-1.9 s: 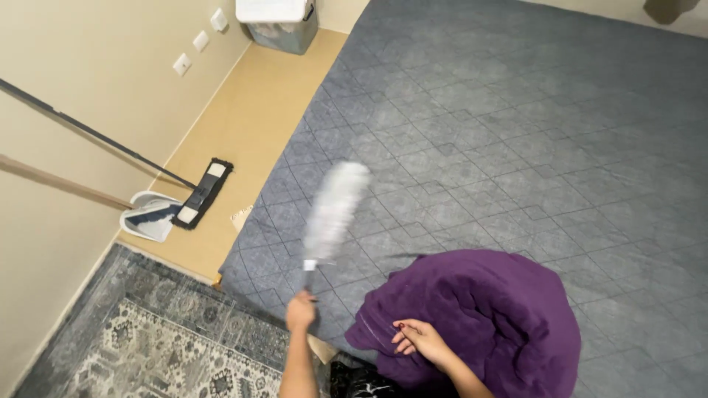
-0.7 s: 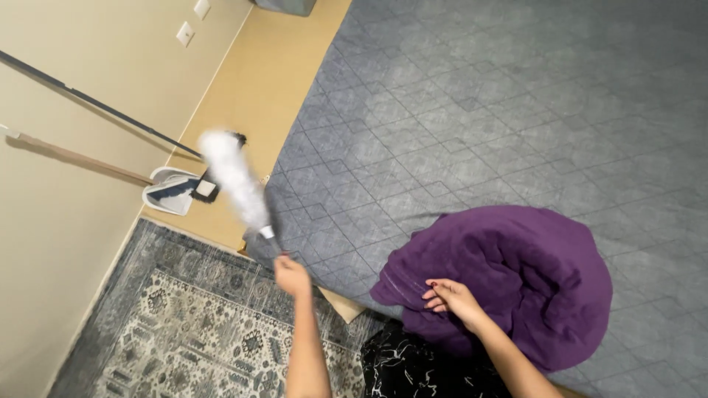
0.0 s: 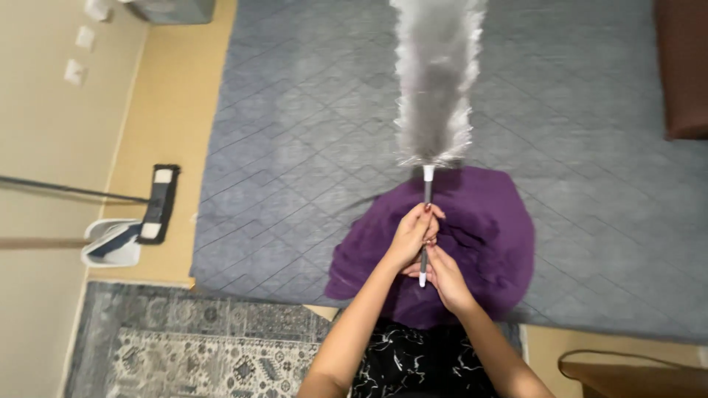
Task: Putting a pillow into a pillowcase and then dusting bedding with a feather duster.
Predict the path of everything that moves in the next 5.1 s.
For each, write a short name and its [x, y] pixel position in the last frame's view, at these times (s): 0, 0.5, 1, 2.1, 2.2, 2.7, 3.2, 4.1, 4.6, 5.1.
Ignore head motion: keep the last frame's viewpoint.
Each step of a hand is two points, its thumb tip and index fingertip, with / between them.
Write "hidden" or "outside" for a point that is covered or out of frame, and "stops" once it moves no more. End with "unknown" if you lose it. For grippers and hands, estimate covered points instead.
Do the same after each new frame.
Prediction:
grey-white feather duster: [434, 116] [590, 141] [438, 124] [438, 109] [436, 119] [314, 156] [296, 210] [303, 174] [561, 101] [305, 110]
left hand: [429, 210]/[439, 218] [464, 223]/[440, 185] [437, 222]/[407, 189] [397, 243]/[395, 216] [394, 253]/[394, 227] [339, 245]/[339, 231] [353, 235]/[346, 233] [339, 234]/[339, 228] [382, 206]/[377, 186] [374, 160]/[384, 165]
right hand: [434, 246]/[417, 249] [557, 263]/[550, 258] [483, 203]/[482, 200] [429, 185]/[431, 171] [426, 190]/[429, 178] [376, 234]/[371, 217] [369, 266]/[365, 256] [373, 239]/[368, 234] [515, 164]/[516, 159] [377, 179]/[373, 173]

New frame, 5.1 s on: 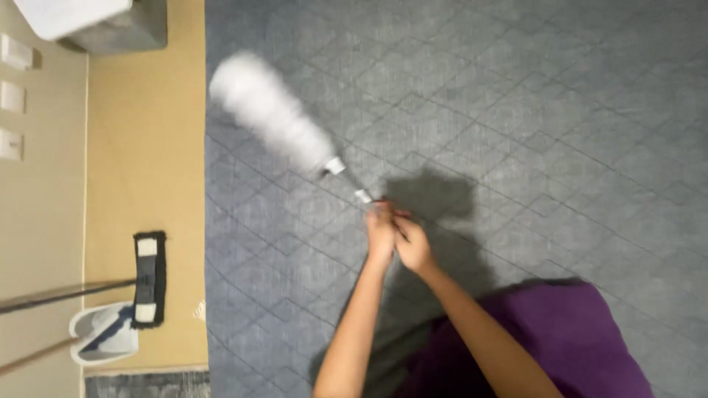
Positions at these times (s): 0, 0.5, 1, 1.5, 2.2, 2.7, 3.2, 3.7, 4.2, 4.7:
grey-white feather duster: [294, 134] [293, 118] [442, 89] [320, 145] [280, 219] [352, 202] [431, 203] [286, 249] [421, 228] [269, 266]
left hand: [390, 201]/[399, 203] [366, 177]/[378, 182] [427, 189]/[428, 195] [386, 235]/[390, 234] [368, 255]/[374, 253] [381, 295]/[384, 293] [409, 315]/[414, 311] [348, 320]/[356, 318] [409, 329]/[413, 327] [338, 307]/[347, 306]
right hand: [394, 227]/[389, 217] [384, 189]/[374, 187] [427, 197]/[419, 194] [393, 249]/[387, 236] [385, 271]/[376, 263] [383, 319]/[378, 311] [406, 341]/[403, 326] [352, 347]/[345, 332] [404, 353]/[402, 336] [337, 340]/[332, 325]

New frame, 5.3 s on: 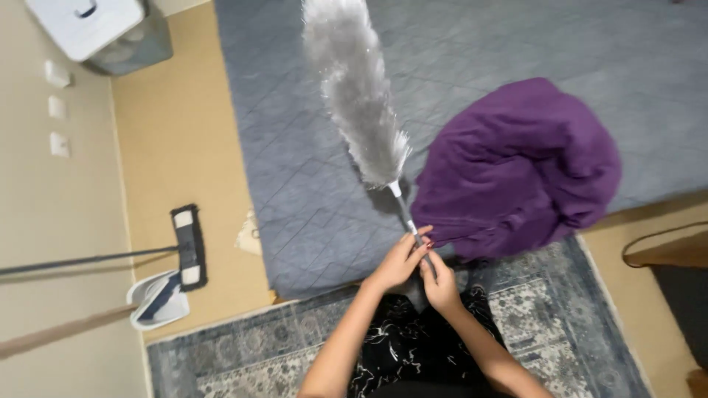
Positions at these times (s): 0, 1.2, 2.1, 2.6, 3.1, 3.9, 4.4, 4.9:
grey-white feather duster: [368, 124] [596, 80] [606, 87] [674, 70] outside outside outside outside
purple blanket: [515, 168] [514, 157] [526, 117] [548, 116] outside stops
left hand: [424, 246]/[427, 227] [532, 181]/[502, 167] [552, 158]/[536, 157] [607, 184]/[573, 169] outside outside outside outside
right hand: [422, 262]/[422, 248] [602, 174]/[601, 167] [573, 171]/[578, 164] [618, 191]/[609, 190] outside outside outside outside

